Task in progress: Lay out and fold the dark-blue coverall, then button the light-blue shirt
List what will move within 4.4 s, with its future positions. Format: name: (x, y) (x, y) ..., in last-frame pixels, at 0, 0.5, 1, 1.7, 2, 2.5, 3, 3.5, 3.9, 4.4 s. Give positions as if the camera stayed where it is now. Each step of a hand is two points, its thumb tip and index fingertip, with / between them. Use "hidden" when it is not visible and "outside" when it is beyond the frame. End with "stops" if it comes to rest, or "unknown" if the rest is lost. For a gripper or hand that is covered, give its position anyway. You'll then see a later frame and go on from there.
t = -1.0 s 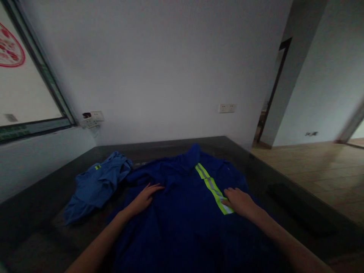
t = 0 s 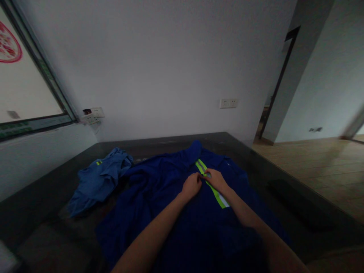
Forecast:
left hand: (199, 181)/(203, 180) (200, 176)/(201, 176) (201, 174)/(200, 175) (199, 175)/(199, 180) (200, 175)/(199, 181) (200, 176)/(199, 183) (199, 176)/(198, 181) (200, 175)/(201, 178) (199, 177)/(201, 180) (201, 179)/(201, 170)

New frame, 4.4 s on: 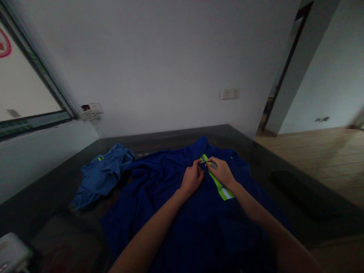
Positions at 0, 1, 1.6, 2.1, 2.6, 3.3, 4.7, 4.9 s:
left hand: (203, 172)/(202, 163) (177, 179)/(180, 178) (184, 175)/(185, 176) (183, 174)/(183, 180) (181, 175)/(179, 180) (182, 175)/(183, 179) (174, 173)/(173, 170) (172, 171)/(173, 170)
right hand: (207, 163)/(206, 164) (185, 178)/(185, 175) (187, 171)/(188, 171) (186, 173)/(187, 174) (185, 171)/(186, 174) (185, 173)/(184, 173) (205, 155)/(206, 158) (204, 157)/(203, 156)

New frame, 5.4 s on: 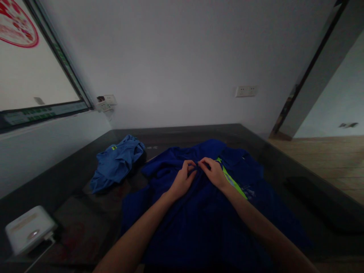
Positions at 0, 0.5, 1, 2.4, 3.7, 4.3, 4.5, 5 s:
dark-blue coverall with reflective stripe: (205, 204) (205, 204) (205, 204) (206, 203) (205, 203) (208, 197) stops
left hand: (195, 171)/(195, 165) (191, 170)/(193, 170) (194, 170)/(194, 172) (196, 171)/(196, 167) (178, 166)/(179, 168) (189, 168)/(189, 167) (192, 167)/(192, 166) (189, 168)/(192, 166)
right hand: (199, 163)/(199, 168) (196, 168)/(198, 172) (196, 168)/(197, 172) (198, 166)/(198, 168) (204, 158)/(210, 168) (218, 152)/(220, 158) (204, 161)/(201, 159) (195, 170)/(197, 171)

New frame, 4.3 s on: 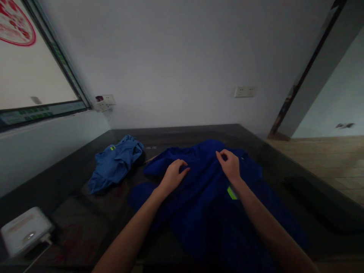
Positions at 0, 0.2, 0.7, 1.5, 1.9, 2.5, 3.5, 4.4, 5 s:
left hand: (188, 168)/(188, 167) (191, 167)/(191, 167) (188, 168)/(191, 166) (193, 169)/(192, 169) (193, 168)/(193, 171) (191, 168)/(191, 170) (194, 170)/(194, 166) (180, 160)/(184, 159) (197, 179)/(200, 174)
right hand: (217, 152)/(218, 158) (203, 161)/(200, 159) (193, 170)/(196, 171) (195, 170)/(195, 168) (195, 168)/(196, 168) (196, 166)/(196, 168) (196, 168)/(195, 170) (203, 158)/(203, 159) (212, 154)/(210, 157)

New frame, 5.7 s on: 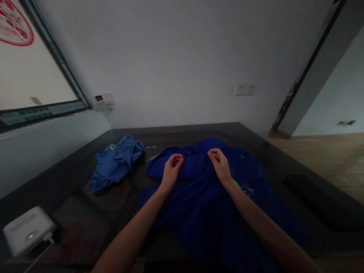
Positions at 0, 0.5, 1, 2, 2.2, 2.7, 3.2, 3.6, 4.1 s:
left hand: (184, 159)/(182, 158) (184, 161)/(185, 160) (188, 163)/(189, 163) (192, 168)/(191, 166) (192, 168)/(192, 169) (191, 166)/(191, 170) (189, 167)/(190, 170) (191, 167)/(192, 166) (193, 169)/(192, 164)
right hand: (209, 152)/(208, 154) (196, 164)/(198, 165) (195, 165)/(195, 163) (196, 165)/(193, 163) (196, 165)/(192, 163) (194, 166)/(194, 166) (194, 166)/(192, 168) (197, 163)/(195, 164) (196, 164)/(194, 167)

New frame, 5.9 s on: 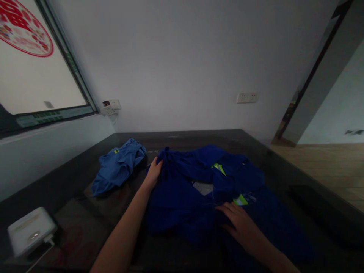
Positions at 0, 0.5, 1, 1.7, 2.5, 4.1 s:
dark-blue coverall with reflective stripe: (209, 201) (192, 183) (195, 216) (198, 223) (198, 196) (190, 200)
left hand: (165, 160)/(165, 157) (121, 145)/(122, 145) unknown
right hand: (223, 225)/(215, 208) (249, 199)/(243, 191) (262, 213)/(258, 209) (245, 214)/(241, 207) (289, 200)/(294, 207) (271, 162)/(268, 171)

